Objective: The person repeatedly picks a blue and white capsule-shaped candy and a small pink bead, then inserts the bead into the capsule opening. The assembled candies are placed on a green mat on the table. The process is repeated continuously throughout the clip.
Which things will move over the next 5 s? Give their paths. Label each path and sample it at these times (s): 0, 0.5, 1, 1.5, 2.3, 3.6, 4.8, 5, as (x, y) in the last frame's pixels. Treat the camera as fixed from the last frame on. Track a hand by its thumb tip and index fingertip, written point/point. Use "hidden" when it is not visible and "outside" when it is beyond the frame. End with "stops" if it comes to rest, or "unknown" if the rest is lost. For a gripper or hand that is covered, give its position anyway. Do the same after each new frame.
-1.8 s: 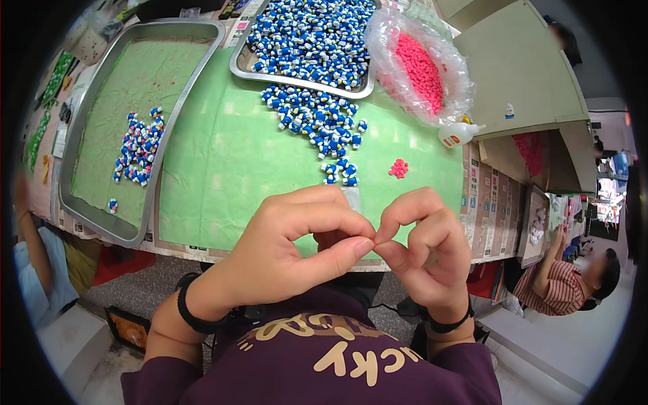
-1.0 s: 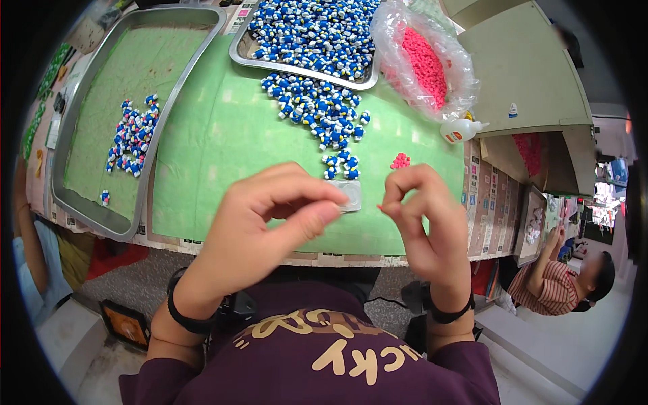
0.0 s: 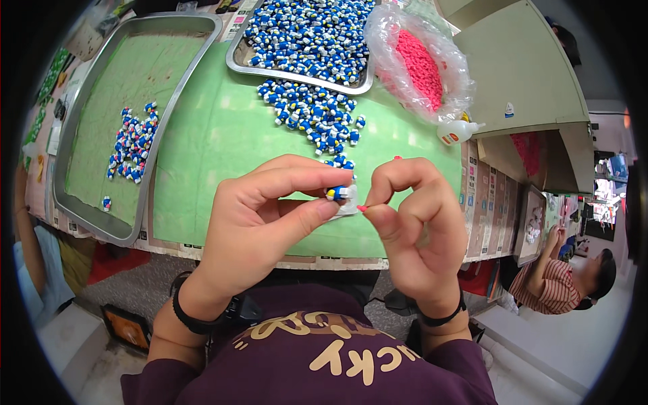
blue and white capsule piece: (338, 193) (350, 192) (350, 217) hidden hidden hidden hidden hidden
small pink bead: (361, 209) (357, 199) (352, 225) hidden hidden hidden hidden hidden
left hand: (330, 209)/(345, 173) (342, 214)/(352, 173) (341, 228)/(357, 195) (125, 142)/(122, 130) (262, 108)/(271, 89) (361, 233)/(376, 222) (289, 187)/(294, 157) (292, 194)/(296, 162)
right hand: (361, 214)/(401, 227) (360, 202)/(388, 221) (352, 221)/(400, 211) (418, 173)/(424, 170) (396, 193)/(398, 188) (377, 236)/(410, 241) (379, 199)/(374, 198) (375, 198)/(369, 196)

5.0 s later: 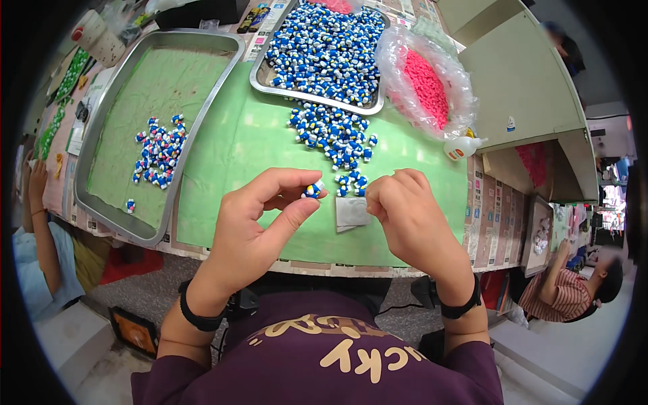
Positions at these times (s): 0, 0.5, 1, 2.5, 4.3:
blue and white capsule piece: (315, 189) (361, 201) (365, 216) hidden hidden
left hand: (313, 204)/(316, 176) (357, 222)/(356, 191) (362, 232)/(364, 208) (296, 137)/(302, 123) (385, 233)/(390, 228)
right hand: (386, 209)/(380, 207) (380, 217)/(422, 222) (374, 224)/(418, 224) (434, 200)/(433, 192) (395, 240)/(425, 244)

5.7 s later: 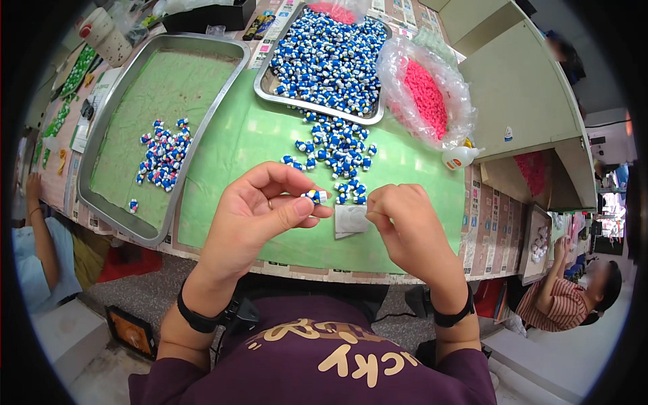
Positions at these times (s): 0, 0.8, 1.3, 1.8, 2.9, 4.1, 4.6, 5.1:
blue and white capsule piece: (316, 196) (367, 201) (231, 161) hidden hidden hidden hidden hidden
blue and white capsule piece: (295, 185) (295, 185) (295, 185) (295, 185) hidden (319, 191) (350, 196) (367, 204)
small pink bead: hidden hidden hidden hidden hidden hidden (380, 222) (372, 209)
left hand: (305, 204)/(307, 184) (359, 225)/(360, 201) (230, 170)/(221, 160) (207, 161)/(201, 144) (367, 233)/(380, 229) (313, 199)/(323, 174) (338, 211)/(343, 183) (359, 226)/(362, 201)
right hand: (379, 216)/(386, 218) (371, 214)/(404, 235) (430, 192)/(450, 197) (399, 198)/(401, 198) (381, 245)/(403, 247) (379, 215)/(378, 216) (382, 223)/(422, 225) (372, 213)/(411, 223)

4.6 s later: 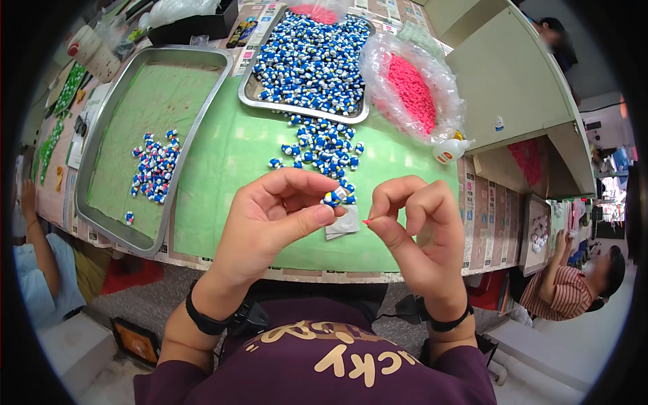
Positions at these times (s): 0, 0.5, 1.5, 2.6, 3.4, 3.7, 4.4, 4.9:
blue and white capsule piece: (335, 197) (349, 204) hidden hidden hidden hidden hidden hidden
small pink bead: (367, 222) (357, 210) hidden hidden hidden hidden hidden hidden
blue and white capsule piece: (274, 163) (274, 163) (274, 163) (291, 192) (316, 214) (325, 223) (309, 201) (349, 190)
small pink bead: hidden hidden hidden hidden (363, 245) (366, 223) (361, 214) (360, 200)
left hand: (324, 213)/(329, 185) (345, 227)/(346, 202) (174, 169)/(168, 156) (292, 201)/(301, 192) (350, 250)/(354, 241) (335, 231)/(346, 213) (302, 209)/(313, 184) (341, 205)/(341, 175)
right hand: (369, 223)/(409, 224) (359, 214)/(397, 221) (396, 195)/(399, 193) (388, 221)/(392, 220) (370, 247)/(401, 237) (373, 220)/(396, 223) (370, 216)/(388, 215) (367, 203)/(403, 216)

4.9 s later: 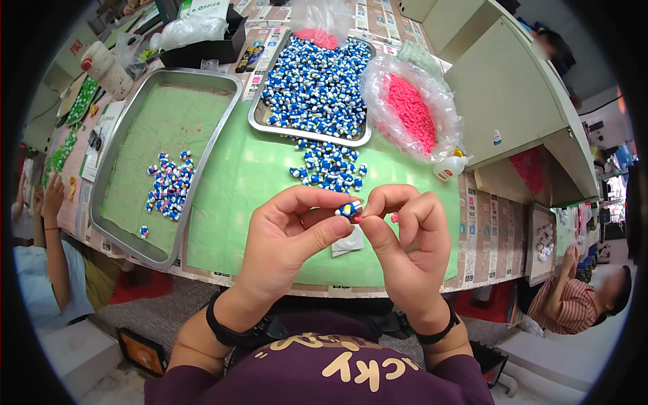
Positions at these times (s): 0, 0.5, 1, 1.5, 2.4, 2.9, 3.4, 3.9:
blue and white capsule piece: (348, 210) (345, 224) hidden hidden hidden hidden hidden hidden
blue and white capsule piece: (294, 195) (294, 195) (294, 195) (294, 195) (298, 221) (300, 222) hidden hidden
small pink bead: hidden hidden hidden hidden (380, 238) (373, 252) (365, 269) (374, 235)
left hand: (341, 224)/(341, 196) (342, 243)/(339, 223) (163, 189)/(156, 184) (278, 197)/(278, 186) (301, 231)/(299, 215) (299, 234)/(308, 212) (358, 268)/(361, 266) (333, 241)/(344, 234)
right hand: (364, 222)/(397, 233) (349, 229)/(389, 218) (413, 221)/(418, 219) (398, 212)/(399, 210) (393, 240)/(397, 235) (394, 237)/(395, 234) (364, 268)/(390, 276) (379, 236)/(392, 244)

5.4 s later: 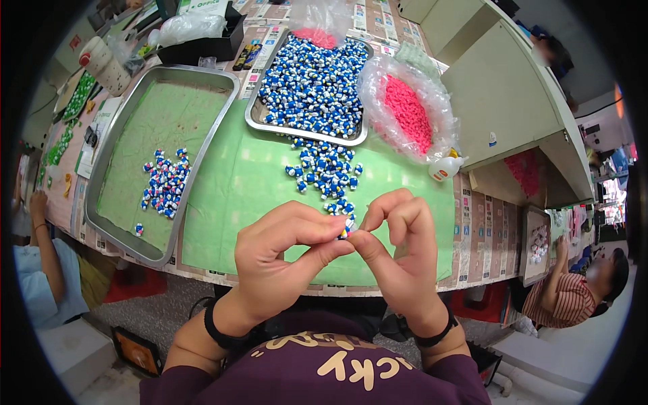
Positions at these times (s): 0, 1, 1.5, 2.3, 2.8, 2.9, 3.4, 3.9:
blue and white capsule piece: (302, 186) (302, 186) (303, 186) hidden hidden hidden (305, 220) (327, 213)
left hand: (341, 245)/(340, 229) (284, 191)/(282, 177) (306, 194)/(306, 185) (349, 245)/(349, 241) (351, 248)/(353, 236) (346, 245)/(350, 233) (296, 223)/(307, 209) (320, 222)/(331, 201)
right hand: (347, 236)/(388, 235) (391, 214)/(393, 214) (386, 232)/(390, 230) (359, 249)/(384, 252) (366, 246)/(390, 243) (365, 242)/(389, 244) (370, 232)/(366, 235) (369, 231)/(390, 237)

